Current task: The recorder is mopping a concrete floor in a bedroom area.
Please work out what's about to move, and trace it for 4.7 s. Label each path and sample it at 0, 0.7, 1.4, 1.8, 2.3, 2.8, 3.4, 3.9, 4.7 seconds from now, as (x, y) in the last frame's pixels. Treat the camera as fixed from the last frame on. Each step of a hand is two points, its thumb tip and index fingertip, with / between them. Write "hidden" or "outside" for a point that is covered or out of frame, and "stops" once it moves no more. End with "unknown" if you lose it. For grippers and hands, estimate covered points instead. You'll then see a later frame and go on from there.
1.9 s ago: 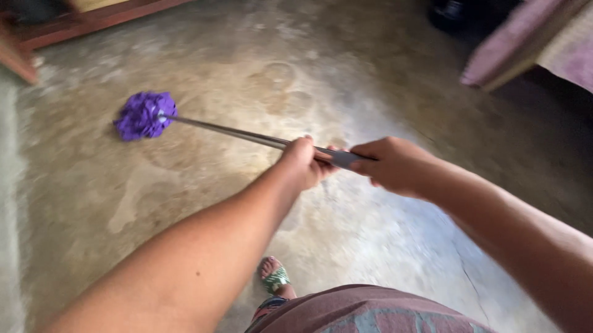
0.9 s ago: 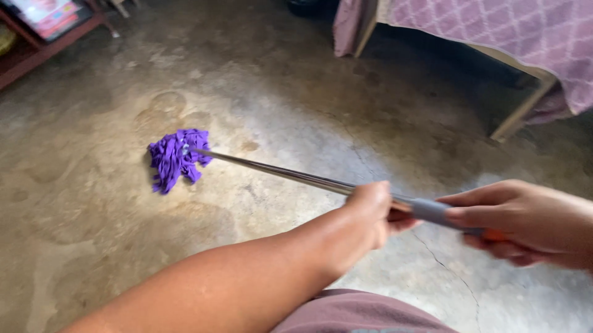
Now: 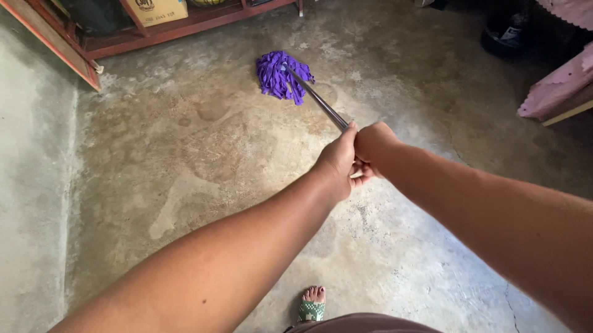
purple strip mop with metal handle: (284, 74) (329, 99) (469, 272) (472, 244) (398, 128) (346, 75) (419, 135) (525, 280) (496, 224)
left hand: (354, 122)/(367, 144) (483, 230)/(482, 209) outside outside (461, 271)/(464, 259) (405, 183)/(419, 142) (536, 313)/(579, 277) outside outside
right hand: (351, 141)/(351, 153) (500, 239)/(494, 232) outside outside (498, 280)/(484, 295) (429, 164)/(435, 163) (591, 312)/outside outside outside

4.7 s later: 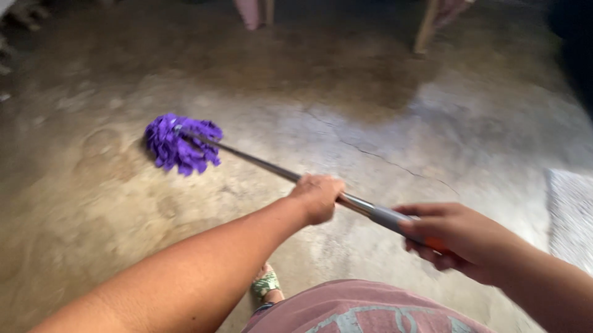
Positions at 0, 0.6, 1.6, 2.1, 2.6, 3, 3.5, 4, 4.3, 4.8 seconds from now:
purple strip mop with metal handle: (183, 141) (66, 101) (156, 106) (289, 149) (334, 144) (246, 97) (173, 79) (171, 78) (236, 91) (382, 199)
left hand: (332, 204)/(341, 206) (197, 149)/(175, 118) (324, 167)/(325, 129) (480, 215)/(516, 205) (471, 253)/(496, 257) (332, 186)/(345, 172) (259, 141)/(250, 103) (298, 157)/(307, 132) (429, 211)/(435, 192) outside
right hand: (404, 224)/(393, 217) (184, 127)/(190, 131) (358, 141)/(359, 139) outside (589, 309)/(564, 301) (368, 197)/(359, 204) (254, 107)/(251, 122) (303, 150)/(308, 139) (434, 199)/(435, 208) outside

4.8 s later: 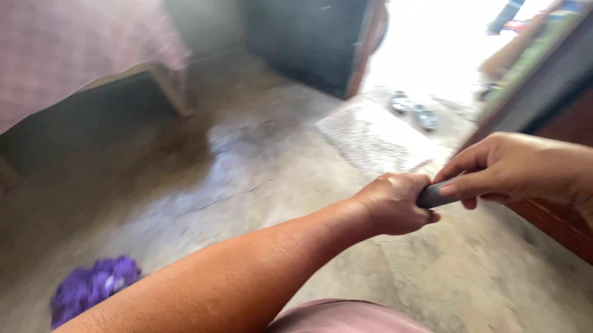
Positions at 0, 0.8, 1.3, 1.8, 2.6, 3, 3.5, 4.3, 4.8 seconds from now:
purple strip mop with metal handle: (96, 286) (52, 259) outside outside (130, 245) (207, 231) (82, 244) outside outside
left hand: (440, 219)/(428, 198) (304, 220)/(295, 207) (125, 271)/(118, 257) (115, 279)/(107, 270) (467, 206)/(439, 187) (508, 204)/(485, 186) (303, 244)/(287, 232) (130, 237)/(120, 222) (192, 184)/(184, 170)
right hand: (433, 189)/(438, 186) (306, 187)/(324, 192) (130, 288)/(133, 260) (110, 296)/(121, 276) (520, 131)/(523, 156) (515, 148)/(527, 161) (299, 235)/(308, 231) (132, 227)/(105, 219) (202, 156)/(203, 153)

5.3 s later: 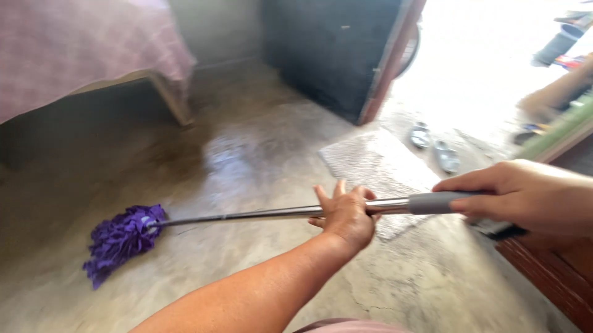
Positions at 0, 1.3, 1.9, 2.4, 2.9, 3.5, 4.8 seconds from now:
purple strip mop with metal handle: (128, 237) outside outside outside (139, 198) (99, 172) (47, 198)
left hand: (383, 215)/(375, 200) (91, 248)/(87, 229) (66, 261)/(44, 219) (228, 228)/(238, 198) (456, 229)/(450, 209) (281, 243)/(292, 223) (267, 263)/(274, 252)
right hand: (448, 208)/(441, 196) (88, 223)/(98, 239) (66, 228)/(64, 239) (242, 200)/(246, 213) (490, 202)/(482, 208) (272, 221)/(287, 239) (276, 297)/(295, 276)

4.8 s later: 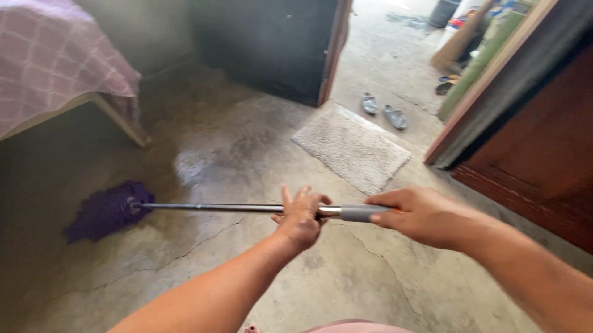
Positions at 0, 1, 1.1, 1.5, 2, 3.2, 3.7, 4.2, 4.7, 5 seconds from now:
purple strip mop with metal handle: (112, 209) (244, 223) (229, 214) (133, 186) (82, 187) (257, 248) (220, 224) (120, 182) (103, 178) (140, 177)
left hand: (326, 219)/(330, 206) (437, 331)/(433, 311) (394, 301)/(390, 284) (259, 242)/(256, 212) (205, 254)/(203, 216) outside outside/(425, 332) (262, 254)/(257, 221) (236, 237)/(232, 202) (308, 238)/(306, 213)
right hand: (370, 220)/(370, 207) outside (464, 319)/(465, 325) (260, 237)/(271, 239) (200, 229)/(218, 232) outside outside (249, 237)/(263, 246) (230, 239)/(238, 224) (313, 254)/(320, 236)

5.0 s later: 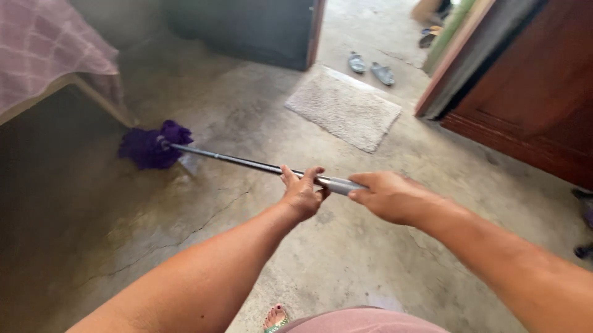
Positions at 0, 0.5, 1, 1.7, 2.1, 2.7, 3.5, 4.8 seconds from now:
purple strip mop with metal handle: (156, 146) (281, 163) (326, 178) (233, 114) (186, 104) (225, 113) (329, 195) (232, 116)
left hand: (329, 191)/(323, 168) (551, 292)/(534, 265) outside (346, 213)/(335, 173) (272, 185)/(254, 143) (357, 224)/(368, 190) outside (318, 190)/(300, 152)
right hand: (351, 195)/(351, 181) outside outside (336, 185)/(332, 193) (271, 148)/(272, 158) (377, 197)/(370, 196) outside (308, 162)/(310, 166)

